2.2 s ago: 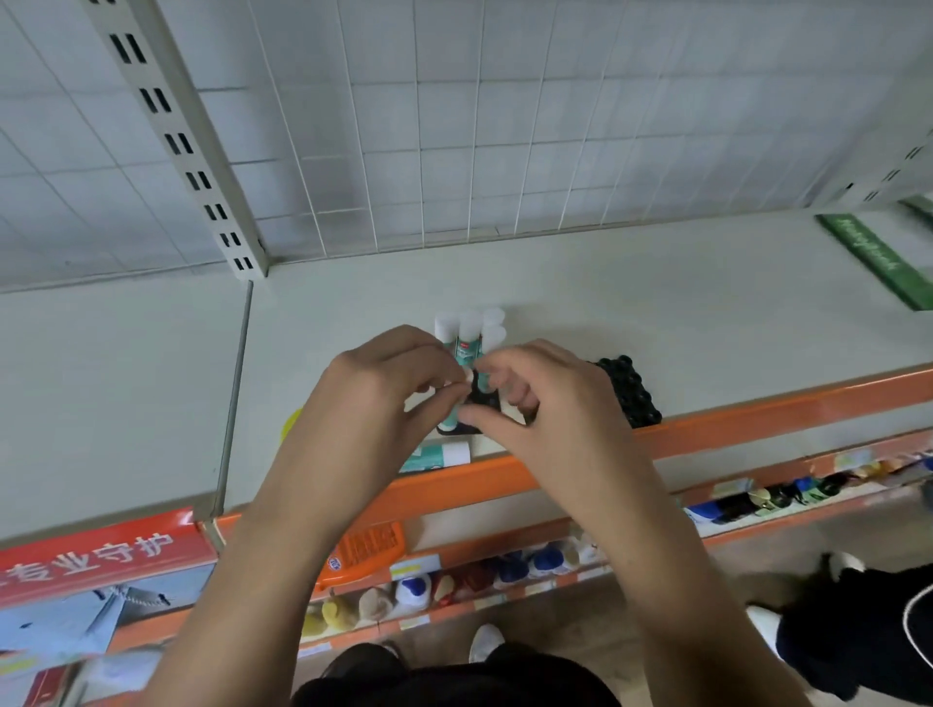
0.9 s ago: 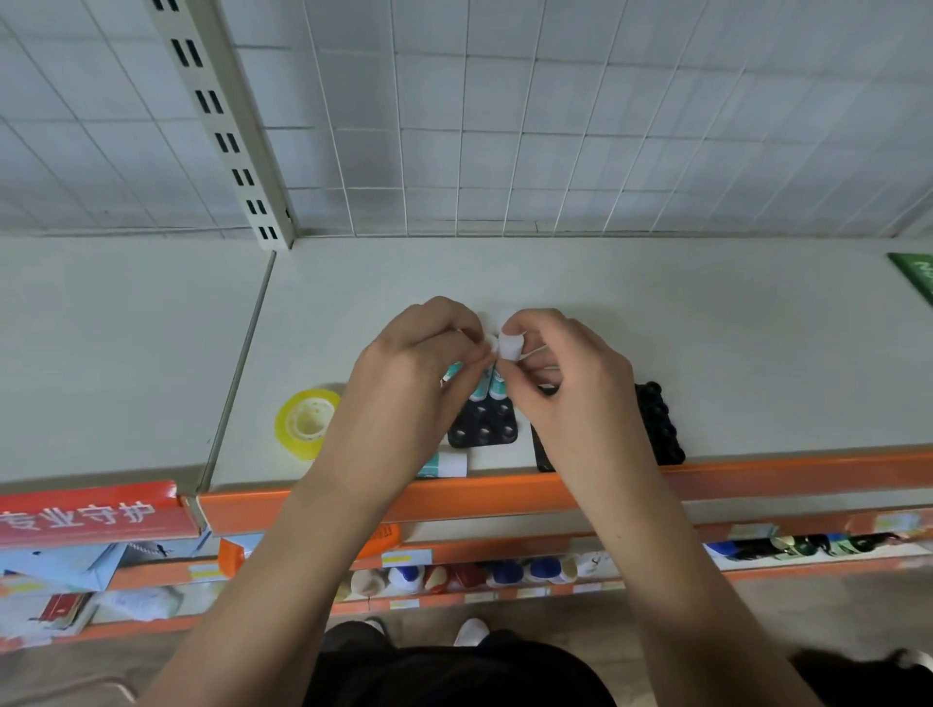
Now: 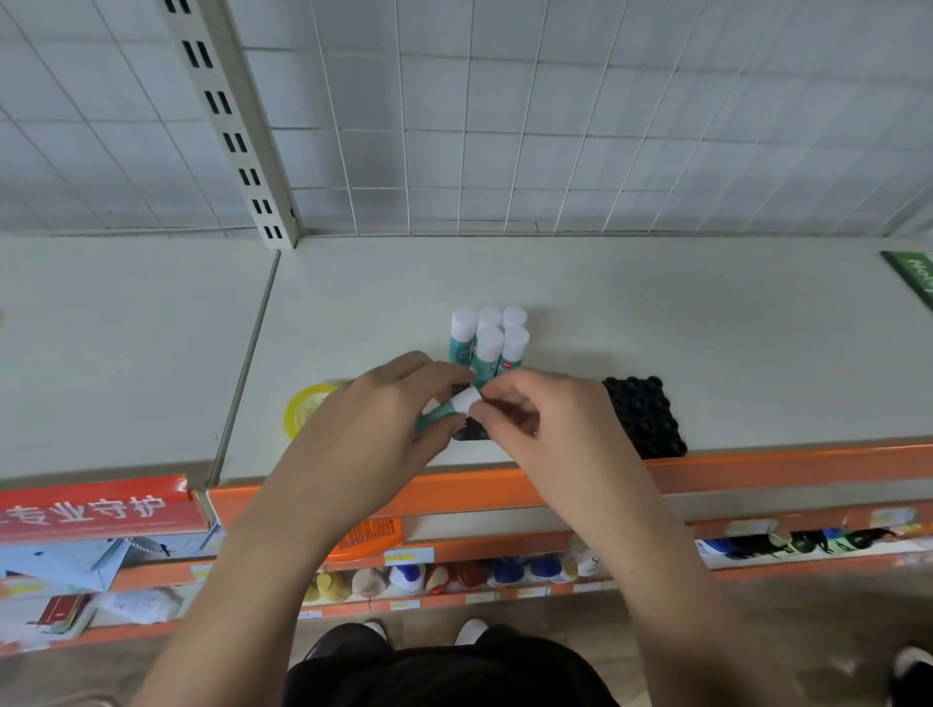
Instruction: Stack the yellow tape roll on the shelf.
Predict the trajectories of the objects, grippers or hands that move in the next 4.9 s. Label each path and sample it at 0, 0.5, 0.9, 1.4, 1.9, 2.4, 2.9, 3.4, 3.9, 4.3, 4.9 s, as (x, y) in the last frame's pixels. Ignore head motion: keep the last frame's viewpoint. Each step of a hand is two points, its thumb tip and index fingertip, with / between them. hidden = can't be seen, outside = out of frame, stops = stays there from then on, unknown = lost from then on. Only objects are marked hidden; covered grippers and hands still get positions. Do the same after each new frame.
teal glue stick with white cap: (446, 410) (466, 360) (470, 361) (462, 358) (466, 360) (466, 363) hidden hidden hidden hidden hidden
left hand: (460, 417)/(478, 377) (470, 363)/(469, 338) (468, 357)/(464, 342) (460, 356)/(445, 341) (462, 360)/(452, 349) (465, 374)/(447, 323) (226, 411)/(214, 401) outside outside outside outside
right hand: (474, 406)/(476, 393) (505, 355)/(505, 329) (505, 350)/(506, 329) (500, 354)/(505, 328) (499, 353)/(504, 330) (500, 361)/(505, 333) (251, 391)/(248, 373) outside outside outside outside

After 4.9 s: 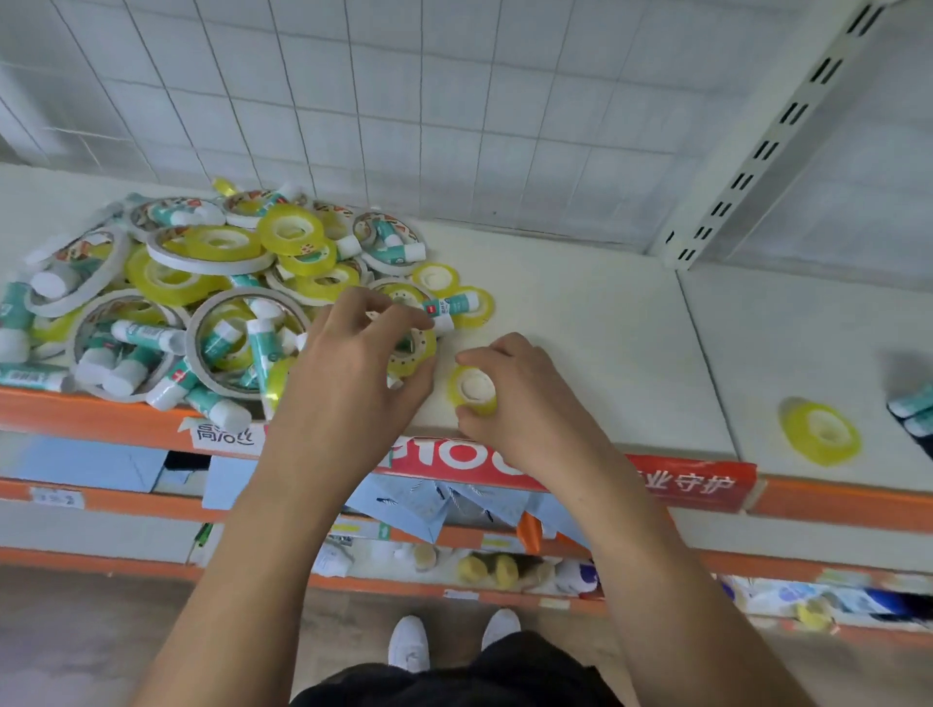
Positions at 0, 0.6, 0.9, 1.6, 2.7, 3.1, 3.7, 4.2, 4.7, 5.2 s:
yellow tape roll: (821, 431) (821, 431) (821, 431) (821, 431) (830, 451) stops
yellow tape roll: (474, 388) (741, 406) (837, 423) (841, 437) (826, 437) (830, 438) (838, 438) (845, 435) stops
yellow tape roll: (407, 347) (675, 369) (778, 392) (882, 419) (837, 419) (839, 420) (844, 421) (863, 422) stops
left hand: (430, 359)/(428, 323) (692, 383)/(698, 347) (795, 404)/(797, 369) (899, 441)/(895, 393) (819, 457)/(792, 428) (817, 443)/(783, 415) (817, 452)/(789, 430) (757, 396)/(747, 387) (499, 401)/(485, 386) (307, 361)/(304, 361)
right hand: (457, 407)/(457, 350) (726, 422)/(730, 370) (825, 439)/(828, 383) (849, 469)/(846, 411) (826, 468)/(842, 435) (823, 466)/(846, 445) (828, 466)/(835, 435) (869, 390)/(849, 352) (536, 396)/(519, 369) (372, 360)/(366, 340)

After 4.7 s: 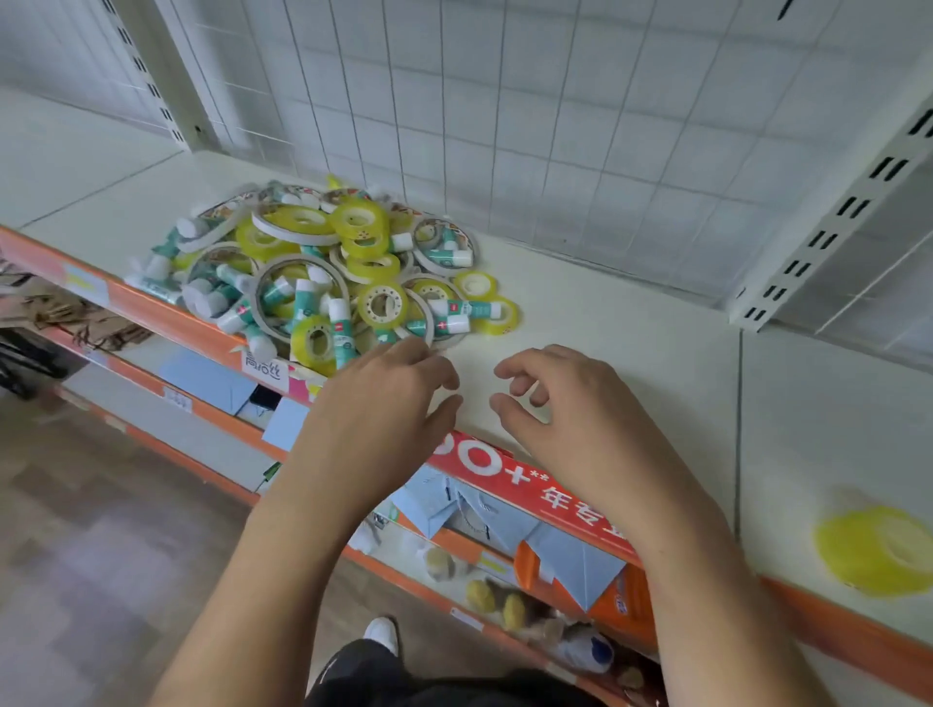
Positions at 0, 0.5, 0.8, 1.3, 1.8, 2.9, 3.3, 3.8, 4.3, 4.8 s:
yellow tape roll: (860, 558) (860, 558) (860, 558) (860, 558) (860, 558) (860, 558) (860, 558) (860, 558) (860, 558) (869, 575)
yellow tape roll: (382, 306) (382, 306) (379, 304) (385, 306) (391, 306) (901, 517) (916, 539) (930, 559) (913, 545) (916, 546)
yellow tape roll: (357, 220) (357, 220) (357, 220) (366, 222) (342, 211) (808, 464) (870, 480) outside outside outside
left hand: (459, 389)/(457, 375) (316, 314)/(317, 315) (316, 278)/(322, 281) (369, 236)/(382, 205) (354, 225)/(359, 185) (811, 496)/(819, 442) (874, 512)/(867, 458) outside (900, 573)/(874, 513) (875, 576)/(862, 534)
right hand: (493, 393)/(491, 367) (368, 327)/(371, 311) (362, 309)/(369, 290) (361, 314)/(376, 266) (362, 312)/(378, 260) (868, 524)/(886, 449) (887, 549)/(904, 474) (897, 589)/(926, 572) (880, 583)/(909, 577) (874, 586)/(915, 575)

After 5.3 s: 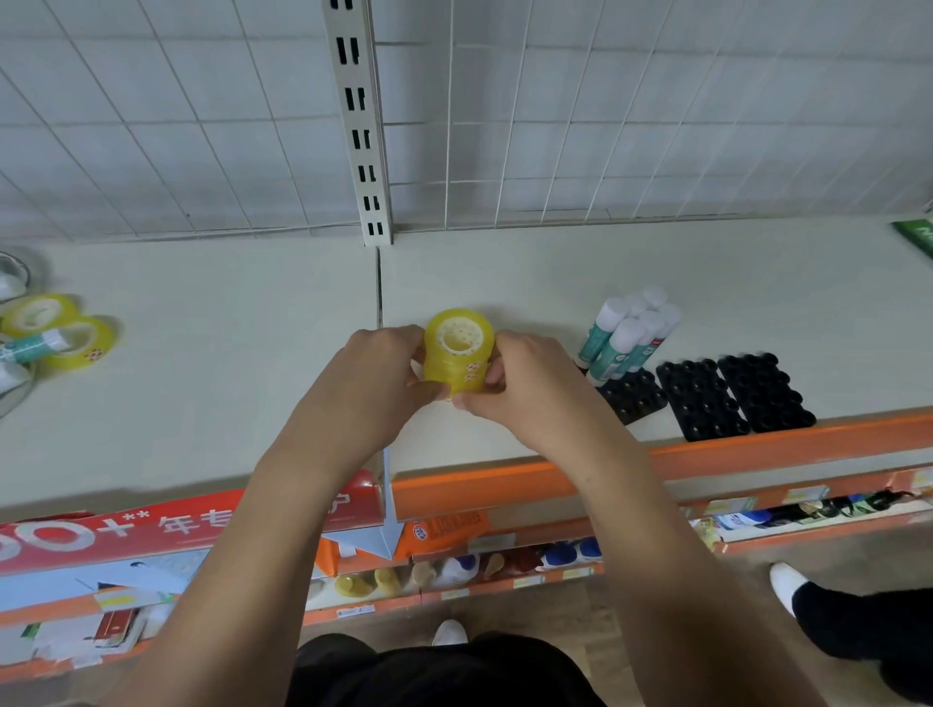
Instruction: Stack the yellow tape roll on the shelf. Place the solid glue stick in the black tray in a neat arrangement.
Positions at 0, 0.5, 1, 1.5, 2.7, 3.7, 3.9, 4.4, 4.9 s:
teal glue stick with white cap: outside outside outside hidden outside (209, 448) (403, 451) (673, 411) (666, 399)
teal glue stick with white cap: outside outside outside hidden outside (89, 432) (307, 451) (594, 423) (626, 438)
left hand: (444, 386)/(438, 363) (445, 402)/(432, 358) (161, 422)/(154, 385) outside outside (51, 459)/(61, 418) (276, 472)/(301, 440) (597, 430)/(600, 401) (644, 411)/(636, 400)
right hand: (450, 396)/(484, 374) (467, 408)/(498, 372) (160, 437)/(194, 406) outside outside (169, 460)/(177, 439) (373, 460)/(378, 433) (665, 422)/(654, 395) (659, 409)/(651, 379)

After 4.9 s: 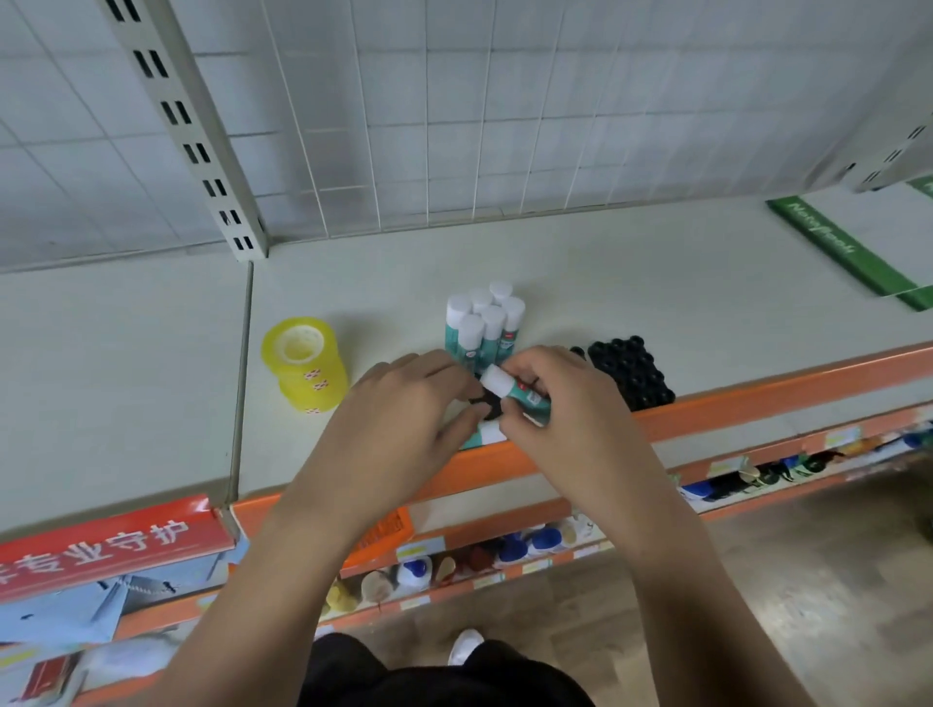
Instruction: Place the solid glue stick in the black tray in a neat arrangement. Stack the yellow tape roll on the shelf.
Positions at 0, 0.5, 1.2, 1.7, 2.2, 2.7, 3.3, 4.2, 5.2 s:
teal glue stick with white cap: (518, 392) (533, 352) (515, 354) stops
teal glue stick with white cap: (480, 434) (473, 436) (473, 436) (473, 436) (476, 436) (471, 407) (476, 357) (486, 357) hidden
left hand: (484, 406)/(482, 396) (472, 354)/(475, 320) (460, 409)/(476, 408) (468, 401)/(482, 404) (470, 433)/(473, 427) (455, 415)/(474, 376) (483, 375)/(492, 327) (481, 368)/(473, 348) outside
right hand: (507, 402)/(500, 373) (526, 363)/(534, 335) (515, 354)/(527, 332) (508, 356)/(515, 335) (523, 382)/(552, 350) (495, 405)/(504, 394) (509, 405)/(501, 391) (506, 402)/(499, 404) (56, 528)/(43, 435)

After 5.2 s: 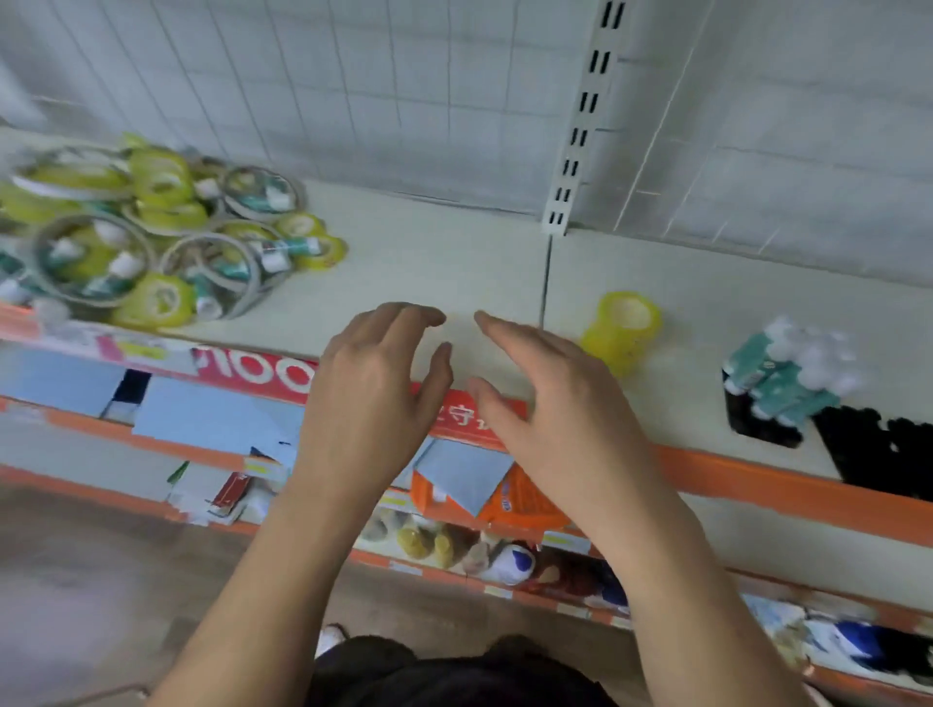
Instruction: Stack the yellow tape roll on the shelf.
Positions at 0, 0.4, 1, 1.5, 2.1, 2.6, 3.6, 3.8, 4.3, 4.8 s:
yellow tape roll: (160, 302) (160, 302) (151, 303) (172, 276) (183, 242) (311, 271) (634, 309) (637, 310) (627, 318) (622, 313)
yellow tape roll: (165, 187) (165, 187) (165, 187) (165, 187) (175, 187) (248, 238) (578, 277) (605, 282) (635, 300) (628, 299)
left hand: (440, 346)/(437, 321) (128, 332)/(127, 302) (71, 291)/(70, 255) (88, 249)/(99, 231) (161, 198)/(179, 178) (240, 253)/(255, 210) (580, 308)/(605, 262) (607, 309)/(634, 265) (632, 340)/(664, 260) (618, 333)/(609, 299)
right hand: (474, 379)/(479, 311) (171, 325)/(192, 250) (133, 306)/(149, 261) (134, 289)/(165, 253) (140, 244)/(178, 208) (275, 279)/(307, 239) (619, 329)/(621, 274) (615, 334)/(632, 261) (625, 352)/(638, 316) (616, 335)/(644, 325)

